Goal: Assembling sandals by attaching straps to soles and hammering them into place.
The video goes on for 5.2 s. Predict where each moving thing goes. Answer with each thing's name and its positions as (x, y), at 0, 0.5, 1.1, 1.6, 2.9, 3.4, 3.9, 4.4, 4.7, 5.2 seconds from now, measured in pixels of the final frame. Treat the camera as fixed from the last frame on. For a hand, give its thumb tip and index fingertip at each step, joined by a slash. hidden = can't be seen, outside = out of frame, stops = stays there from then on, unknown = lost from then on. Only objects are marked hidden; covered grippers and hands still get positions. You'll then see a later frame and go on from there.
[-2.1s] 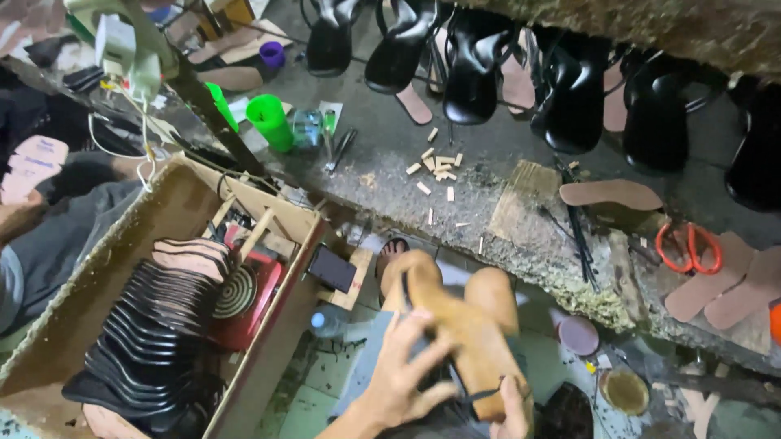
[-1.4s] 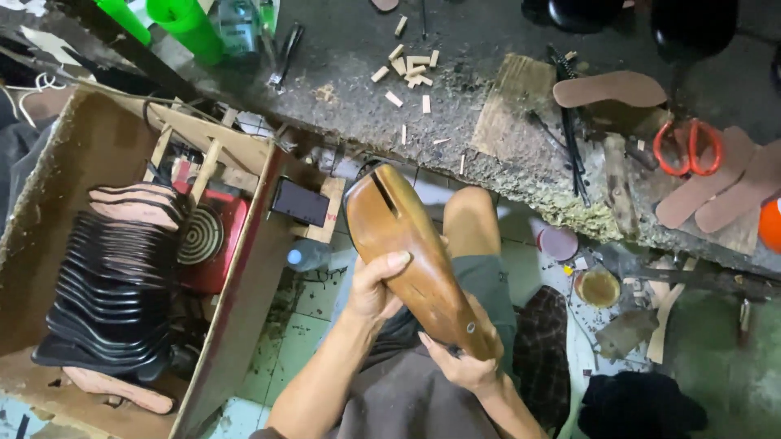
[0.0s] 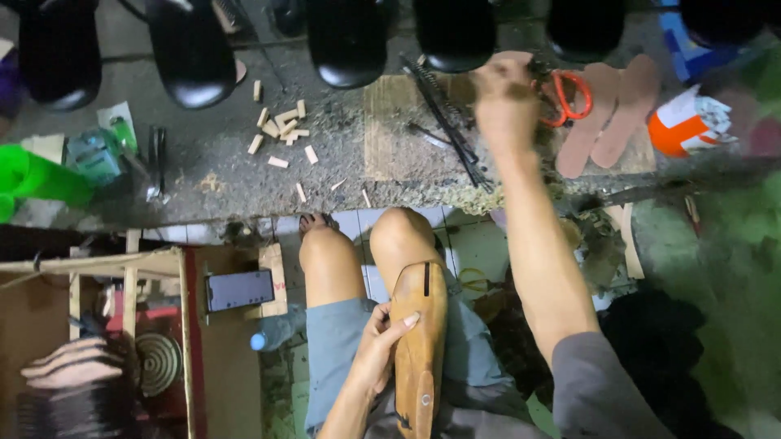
bunch of thin black straps: (445, 122) (437, 96) (428, 87) (381, 183) (392, 212) (390, 214) (401, 199) (396, 184) (382, 199) (380, 208)
braided black strap: hidden hidden hidden (337, 169) (371, 179) (363, 185) (382, 221) (388, 168) (378, 179) (374, 182)
pinkish-brown insole: (506, 63) (508, 84) stops
left hand: (413, 315)/(402, 307) (419, 312)/(400, 292) (413, 282)/(398, 259) (352, 182)/(349, 177) (377, 199)/(373, 192) (365, 198)/(358, 194) (366, 196)/(347, 176) (389, 199)/(381, 190) (377, 207)/(380, 199) (372, 213)/(372, 197)
right hand: (482, 80)/(479, 75) (438, 132)/(456, 113) (435, 114)/(439, 96) (378, 193)/(369, 189) (383, 203)/(386, 198) (380, 212)/(379, 202) (396, 192)/(397, 185) (402, 189)/(404, 179) (391, 200)/(389, 191) (383, 224)/(387, 195)

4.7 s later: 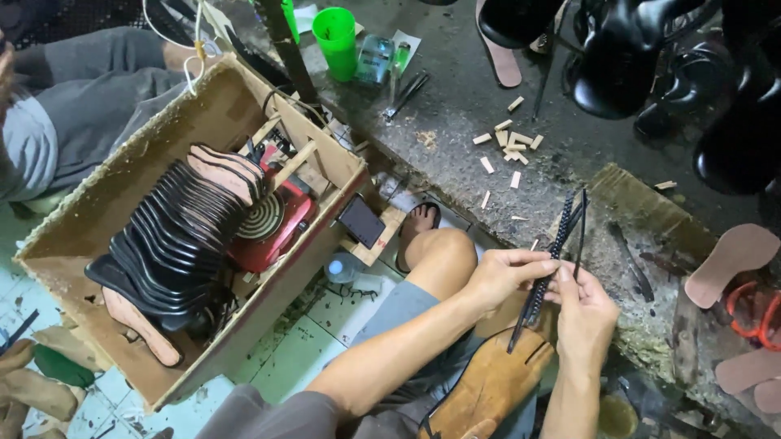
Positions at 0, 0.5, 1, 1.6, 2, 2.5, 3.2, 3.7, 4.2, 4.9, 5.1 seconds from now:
wooden shoe last with sandal sole: (488, 388) (488, 388) (488, 388) (488, 388) (488, 388) (488, 388) (488, 388) (490, 416) (472, 406) (436, 393) (439, 395)
bunch of thin black straps: (555, 262) (550, 267) (544, 278) (548, 271) (608, 258) (654, 301) stops
plain black strap: hidden hidden (530, 283) (535, 296) (527, 328) (511, 341) (509, 358) (503, 380) (485, 367) (438, 356) (440, 360)
braided black strap: (556, 244) (554, 243) (549, 258) (542, 247) (587, 260) (648, 277) stops
left hand: (552, 266)/(554, 261) (547, 267)/(550, 254) (530, 268)/(529, 250) (537, 270)/(534, 252) (539, 322)/(541, 318) (516, 357)/(515, 347) (497, 346)/(490, 342) (479, 353)/(485, 347) (450, 340)/(460, 339) (409, 331)/(425, 319) (409, 333)/(424, 325)
right hand: (563, 270)/(563, 261) (545, 282)/(561, 263) (537, 276)/(544, 262) (545, 279)/(543, 263) (632, 271)/(637, 255) (556, 304)/(554, 286) (546, 393)/(546, 385) (543, 405)/(551, 404) (528, 383)/(529, 374) (499, 367)/(490, 359) (502, 370)/(491, 361)

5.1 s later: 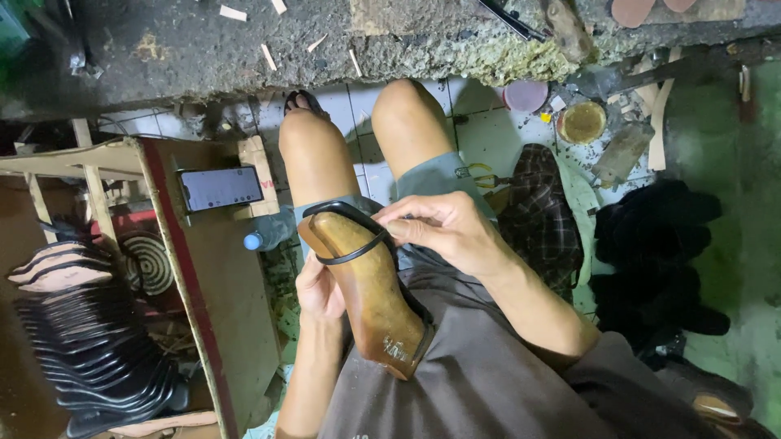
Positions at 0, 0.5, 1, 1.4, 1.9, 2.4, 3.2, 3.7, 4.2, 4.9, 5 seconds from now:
wooden shoe last with sandal sole: (366, 290) (368, 289) (376, 303) (390, 275) (406, 278) (412, 282) (411, 276) (379, 229) (365, 182) (369, 185) (376, 184)
plain black strap: (354, 255) (357, 261) (367, 285) (384, 247) (410, 237) (415, 238) (397, 256) (351, 184) (339, 149) (346, 150) (353, 150)
wooden-handled hammer: (567, 29) (567, 29) (567, 29) (567, 29) (567, 29) (567, 29) (567, 29) outside (524, 168) (476, 204) (451, 212)
left hand: (325, 249)/(333, 231) (323, 250)/(333, 238) (331, 262)/(341, 255) (353, 243)/(358, 230) (381, 238)/(381, 231) (377, 230)/(384, 225) (393, 255)/(420, 219) (397, 198)/(369, 174) (414, 164)/(364, 131) (406, 169)/(364, 146) (411, 173)/(372, 146)
right hand: (390, 226)/(380, 224) (391, 224)/(383, 229) (404, 247)/(402, 244) (406, 250)/(401, 216) (443, 230)/(433, 187) (443, 243)/(437, 194) (419, 262)/(396, 198) (522, 19)/(540, 15) (473, 180)/(485, 176) (435, 202)/(452, 198) (415, 200)/(428, 185)

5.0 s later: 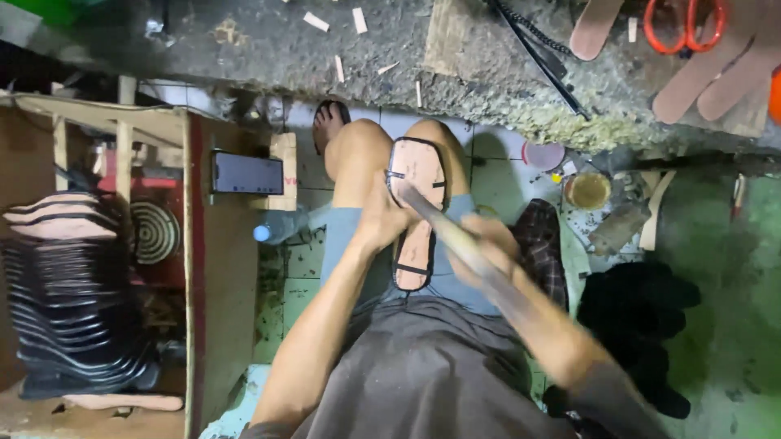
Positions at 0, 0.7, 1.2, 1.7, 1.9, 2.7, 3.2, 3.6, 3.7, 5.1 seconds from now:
wooden shoe last with sandal sole: (416, 213) (418, 225) (404, 224) (391, 214) (410, 260) (455, 280) (453, 279) (453, 279) (453, 279) (442, 275)
bunch of thin black straps: (539, 59) (539, 59) (539, 59) (539, 59) (539, 59) outside outside (523, 17) stops
plain black strap: (397, 176) (382, 175) (370, 175) (374, 170) (404, 203) (457, 227) (462, 222) (462, 222) (462, 222) (453, 224)
braided black strap: (539, 34) hidden hidden hidden hidden hidden outside (449, 109) (455, 141) (448, 229)
wooden-handled hammer: (476, 254) (458, 69) (470, 74) stops
left hand: (445, 209)/(411, 175) (397, 180)/(410, 165) (333, 176)/(379, 158) (368, 185)/(404, 186) (390, 226)/(420, 233) (430, 253)/(443, 259) (423, 199)/(425, 190) (447, 102)/(449, 93) (432, 119)/(435, 129) (418, 224)/(424, 235)
right hand: (445, 235)/(459, 224) (453, 94)/(483, 80) (421, 288)/(431, 250) (406, 268)/(423, 221) (441, 255)/(436, 232) (558, 6)/(547, 8) (581, 4)/outside (482, 148)/(487, 130) (490, 169)/(493, 153) (487, 235)/(488, 230)

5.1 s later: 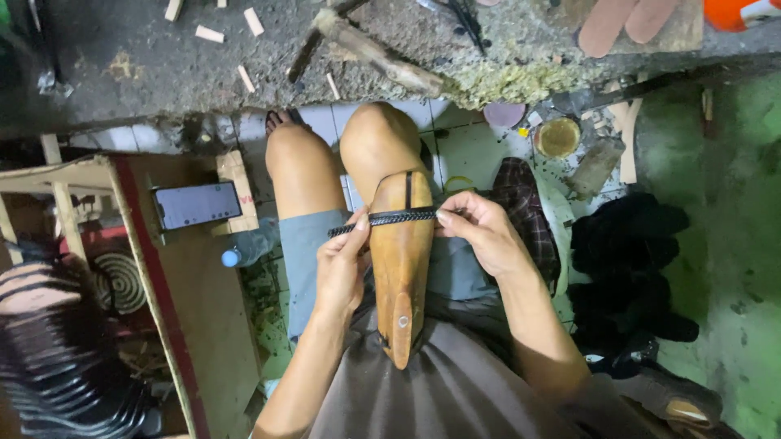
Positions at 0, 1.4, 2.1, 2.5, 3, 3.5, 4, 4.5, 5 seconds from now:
wooden shoe last with sandal sole: (400, 266) (353, 317) (363, 312) (364, 307) (347, 275) (309, 235) (327, 215) (350, 208) (358, 202)
plain black strap: (402, 212) (336, 287) (363, 293) (361, 277) hidden hidden hidden hidden hidden
braided black strap: (397, 218) (340, 295) (360, 303) (359, 286) (332, 279) (293, 253) (304, 252) (325, 243) (329, 238)
left hand: (365, 220)/(376, 228) (309, 286)/(307, 262) (325, 303)/(327, 278) (329, 301)/(327, 276) (310, 331)/(266, 301) (310, 260)/(280, 232) (312, 258)/(300, 238) (325, 258)/(307, 226) (329, 256)/(314, 225)
right hand: (438, 215)/(440, 209) (380, 251)/(370, 260) (387, 308)/(386, 256) (392, 272)/(378, 234) (326, 265)/(295, 222) (287, 230)/(277, 200) (317, 249)/(319, 274) (344, 254)/(345, 275) (350, 255)/(346, 272)

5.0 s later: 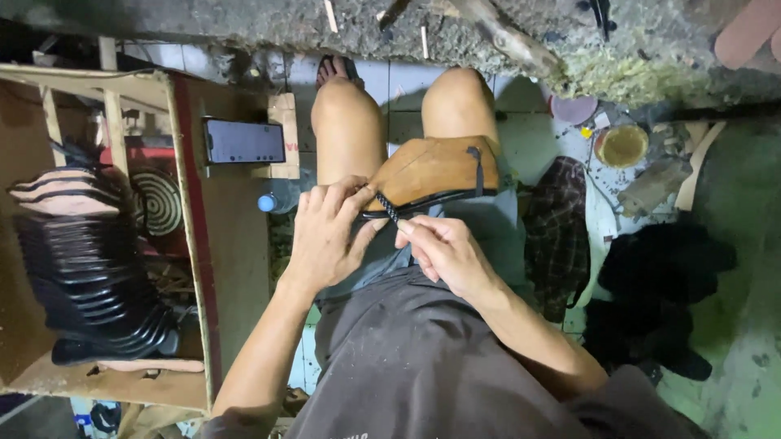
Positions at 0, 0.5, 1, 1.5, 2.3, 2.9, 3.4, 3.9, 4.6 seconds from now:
wooden shoe last with sandal sole: (427, 174) (422, 172) (392, 162) (392, 165) (412, 193) (425, 191) (420, 193) (424, 197) (351, 238)
braided black strap: (387, 206) (379, 192) (353, 151) (354, 159) (366, 163) (389, 152) (388, 157) (391, 160) (306, 230)
wooden-handled hammer: (510, 37) (510, 37) outside (385, 181) (470, 233) (436, 171) (538, 157) (477, 169) (483, 18)
left hand: (384, 224)/(375, 189) (397, 215)/(368, 183) (334, 149)/(338, 157) (323, 148)/(332, 161) (429, 98)/(412, 98) (451, 114)/(437, 103) (445, 119)/(427, 111) (444, 117)/(430, 113) (279, 223)/(270, 188)
right hand: (405, 228)/(396, 245) (394, 235)/(396, 248) (458, 22)/(481, 1) (385, 205)/(386, 165) (460, 257)/(470, 257) (432, 193)/(445, 177) (509, 183)/(504, 213) (459, 183)/(476, 194) (399, 289)/(392, 248)

